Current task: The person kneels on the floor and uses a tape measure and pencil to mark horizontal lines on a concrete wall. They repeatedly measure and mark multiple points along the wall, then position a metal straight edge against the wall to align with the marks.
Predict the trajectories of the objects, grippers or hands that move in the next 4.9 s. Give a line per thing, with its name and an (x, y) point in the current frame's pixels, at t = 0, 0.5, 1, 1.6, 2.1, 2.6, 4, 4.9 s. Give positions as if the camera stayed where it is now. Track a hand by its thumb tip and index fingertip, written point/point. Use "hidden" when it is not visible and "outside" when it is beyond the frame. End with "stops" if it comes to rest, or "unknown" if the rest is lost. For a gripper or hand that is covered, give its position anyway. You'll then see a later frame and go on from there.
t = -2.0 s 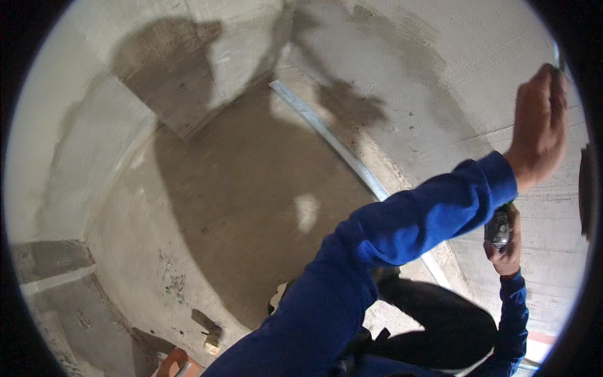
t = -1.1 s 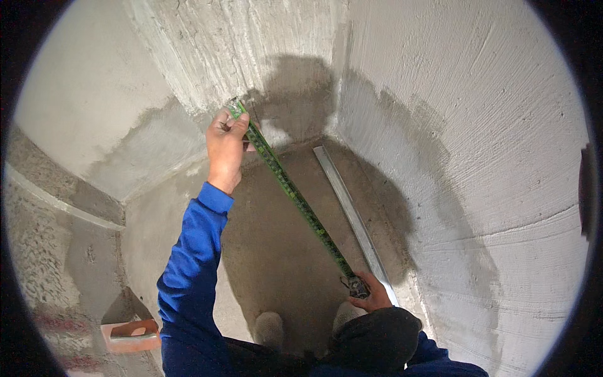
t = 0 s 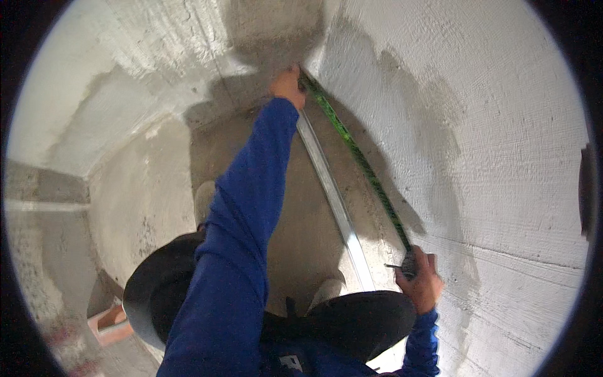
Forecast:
tape measure with green blade: (411, 265) (544, 146) hidden hidden hidden hidden (531, 58) hidden
left hand: (304, 87)/(298, 71) (335, 96)/(338, 93) (341, 90)/(344, 91) (350, 82)/(355, 79) (363, 84)/(367, 83) (379, 100)/(382, 103) (380, 108)/(378, 109) (360, 88)/(370, 83)
right hand: (399, 274)/(414, 249) (546, 170)/(524, 98) unknown

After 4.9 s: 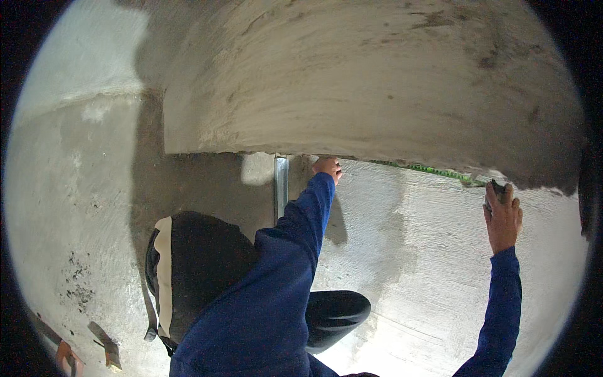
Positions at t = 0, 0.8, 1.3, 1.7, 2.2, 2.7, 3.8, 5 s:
tape measure with green blade: (497, 193) (493, 173) (488, 169) (489, 176) (488, 173) (489, 176) (490, 178) (452, 189)
yellow pencil: hidden (518, 204) (508, 204) (498, 214) (501, 213) (503, 214) (503, 214) hidden
left hand: (329, 156)/(337, 154) (328, 152)/(330, 151) (329, 153)/(328, 150) (327, 153)/(330, 151) (326, 150)/(330, 151) (366, 176)/(365, 157) (414, 178)/(425, 152) (427, 188)/(443, 158)
right hand: (492, 208)/(493, 187) (492, 190)/(483, 172) (486, 186)/(477, 167) (484, 189)/(475, 168) (486, 189)/(476, 167) (487, 187)/(478, 169) (488, 191)/(478, 167) (445, 201)/(462, 172)

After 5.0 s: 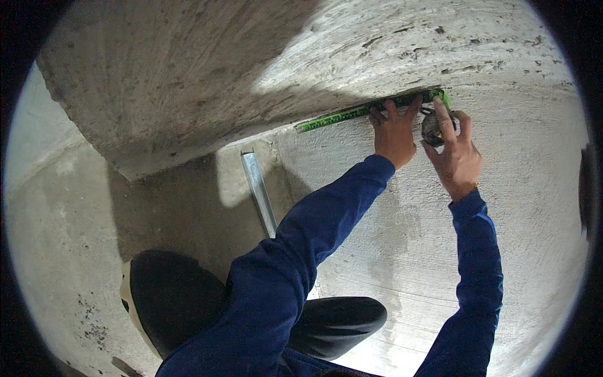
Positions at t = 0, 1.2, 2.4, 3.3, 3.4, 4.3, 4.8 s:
tape measure with green blade: (436, 129) (416, 110) (423, 125) (422, 135) stops
yellow pencil: hidden (399, 165) (419, 125) stops
left hand: (409, 138)/(415, 98) (415, 139)/(415, 109) (418, 132)/(419, 101) (394, 140)/(391, 110) (393, 137)/(390, 108) stops
right hand: (432, 145)/(437, 103) (392, 172)/(393, 154) (415, 124)/(410, 113) (418, 124)/(417, 112) (417, 123)/(416, 112) (416, 124)/(414, 117) (416, 125)/(410, 115)

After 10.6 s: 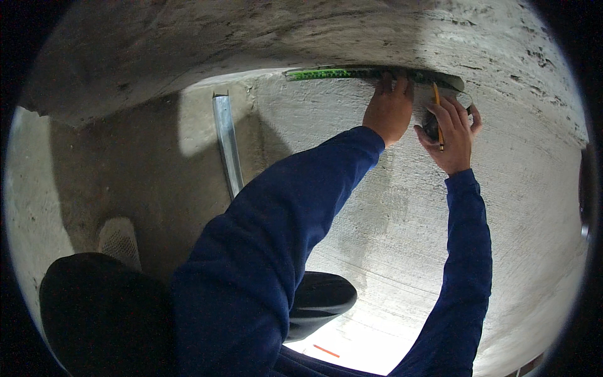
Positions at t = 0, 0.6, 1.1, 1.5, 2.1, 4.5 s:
tape measure with green blade: (436, 123) (440, 128) (384, 272) (328, 286) (298, 341) (215, 329)
yellow pencil: (439, 117) (444, 119) (397, 260) (338, 276) (308, 326) (224, 337)
left hand: (406, 103)/(407, 80) (396, 111)/(408, 80) (307, 173)/(309, 167) (255, 200)/(249, 198) (261, 262)/(260, 263) unknown
right hand: (420, 127)/(431, 105) (429, 132)/(438, 110) (381, 280)/(391, 261) (344, 292)/(333, 273) (320, 341)/(308, 330) (221, 331)/(223, 333)

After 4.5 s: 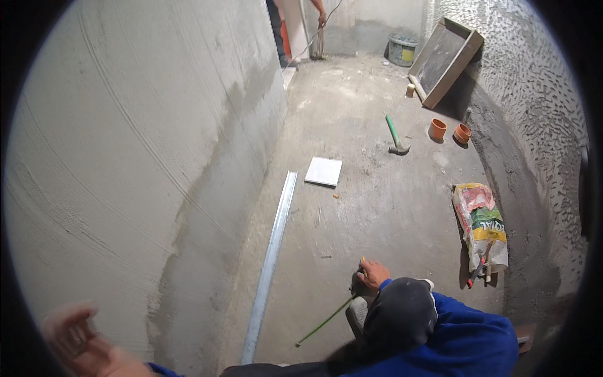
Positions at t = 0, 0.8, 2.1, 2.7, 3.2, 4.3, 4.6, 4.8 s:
tape measure with green blade: (361, 284) (354, 281) (343, 295) (320, 302) (316, 302) (387, 269) (409, 262) (410, 263)
yellow pencil: (365, 262) (353, 270) (344, 282) (324, 273) hidden hidden hidden hidden
right hand: (359, 275)/(361, 265) (356, 286)/(350, 275) (342, 303)/(340, 283) (325, 288)/(319, 274) (331, 298)/(321, 294) (382, 271)/(384, 260) (403, 265)/(409, 255) (405, 265)/(411, 255)

